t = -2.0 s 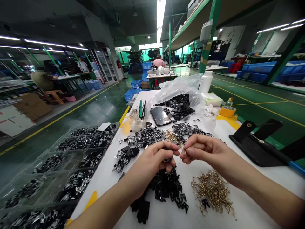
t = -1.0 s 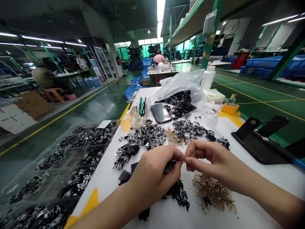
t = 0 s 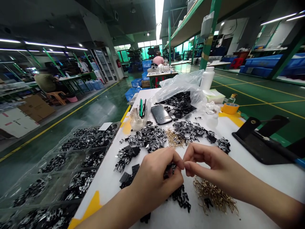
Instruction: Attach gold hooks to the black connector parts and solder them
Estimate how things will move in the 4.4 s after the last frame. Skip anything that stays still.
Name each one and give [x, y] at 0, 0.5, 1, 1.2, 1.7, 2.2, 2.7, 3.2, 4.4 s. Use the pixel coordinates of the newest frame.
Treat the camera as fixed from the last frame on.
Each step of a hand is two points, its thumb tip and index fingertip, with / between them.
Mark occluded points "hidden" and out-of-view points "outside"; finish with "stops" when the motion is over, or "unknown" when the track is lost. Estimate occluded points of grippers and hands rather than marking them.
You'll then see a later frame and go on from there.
black connector part: hidden hidden hidden hidden [163, 152] [163, 154] [175, 161] [178, 154] [183, 159]
small gold hook: [188, 157] [191, 149] [191, 150] [187, 154] [187, 157] [183, 156] hidden hidden hidden
left hand: [175, 169]/[182, 174] [180, 163]/[186, 165] [194, 184]/[193, 180] [172, 171]/[172, 157] [179, 152]/[173, 145] [173, 153]/[176, 144] [186, 169]/[185, 153] [187, 160]/[179, 152] [184, 157]/[189, 154]
right hand: [184, 165]/[186, 170] [192, 146]/[196, 151] [192, 145]/[191, 149] [190, 150]/[188, 154] [188, 152]/[190, 158] [187, 156]/[187, 160] [189, 166]/[183, 168] [191, 159]/[185, 161] [190, 156]/[191, 158]

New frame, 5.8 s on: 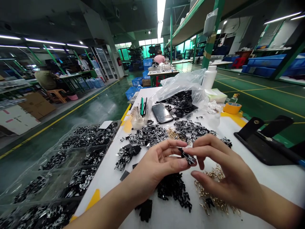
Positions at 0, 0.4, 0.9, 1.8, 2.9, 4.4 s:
left hand: [192, 162]/[187, 146] [185, 160]/[184, 148] [180, 163]/[186, 160] [181, 166]/[187, 173] [181, 166]/[189, 166] [184, 171]/[193, 174]
right hand: [193, 169]/[184, 153] [192, 161]/[187, 157] [197, 160]/[193, 164] [200, 163]/[192, 164] [205, 165]/[193, 168] [206, 169]/[192, 165]

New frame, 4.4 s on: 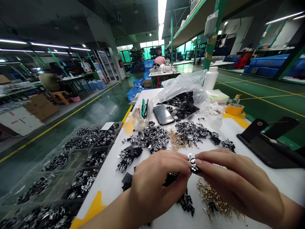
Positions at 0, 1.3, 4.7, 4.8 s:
black connector part: [193, 164] [178, 151] [186, 160] [182, 157]
left hand: [186, 174]/[196, 177] [180, 156]/[180, 149] [188, 163]/[186, 156] [187, 158]/[184, 154]
right hand: [210, 172]/[195, 168] [272, 143]/[255, 139] unknown

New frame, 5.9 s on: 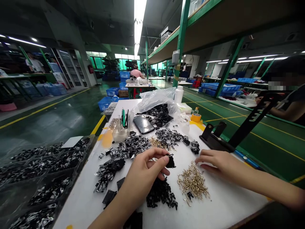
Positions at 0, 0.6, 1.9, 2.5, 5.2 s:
black connector part: [170, 162] [162, 161] [165, 154] [165, 157] [170, 163]
small gold hook: hidden hidden [171, 150] [169, 156] [170, 163]
left hand: [170, 155]/[170, 155] [166, 156]/[158, 153] [168, 160]/[164, 149] [166, 162]/[170, 153] [174, 166]/[172, 160]
right hand: [204, 164]/[199, 166] [167, 142]/[169, 143] [174, 151]/[171, 152] [175, 157]/[172, 161] unknown

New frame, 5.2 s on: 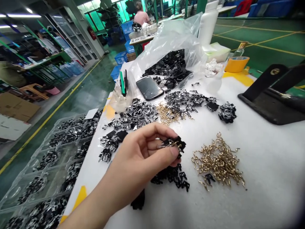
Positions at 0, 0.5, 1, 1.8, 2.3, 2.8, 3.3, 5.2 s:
black connector part: [173, 146] [176, 145] [169, 137] [170, 147] [172, 147] [175, 134] [172, 135] [161, 150]
small gold hook: [173, 144] [175, 143] [170, 136] hidden hidden hidden hidden hidden
left hand: [180, 149]/[178, 140] [182, 151]/[178, 141] [177, 137]/[170, 131] [173, 140]/[178, 129] [173, 139]/[184, 132] [173, 146]/[181, 121] [175, 145]/[180, 120] unknown

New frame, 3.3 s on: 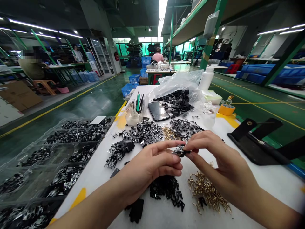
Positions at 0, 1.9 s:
black connector part: [180, 151] [173, 158]
right hand: [192, 154]/[185, 153] [182, 157]/[184, 155]

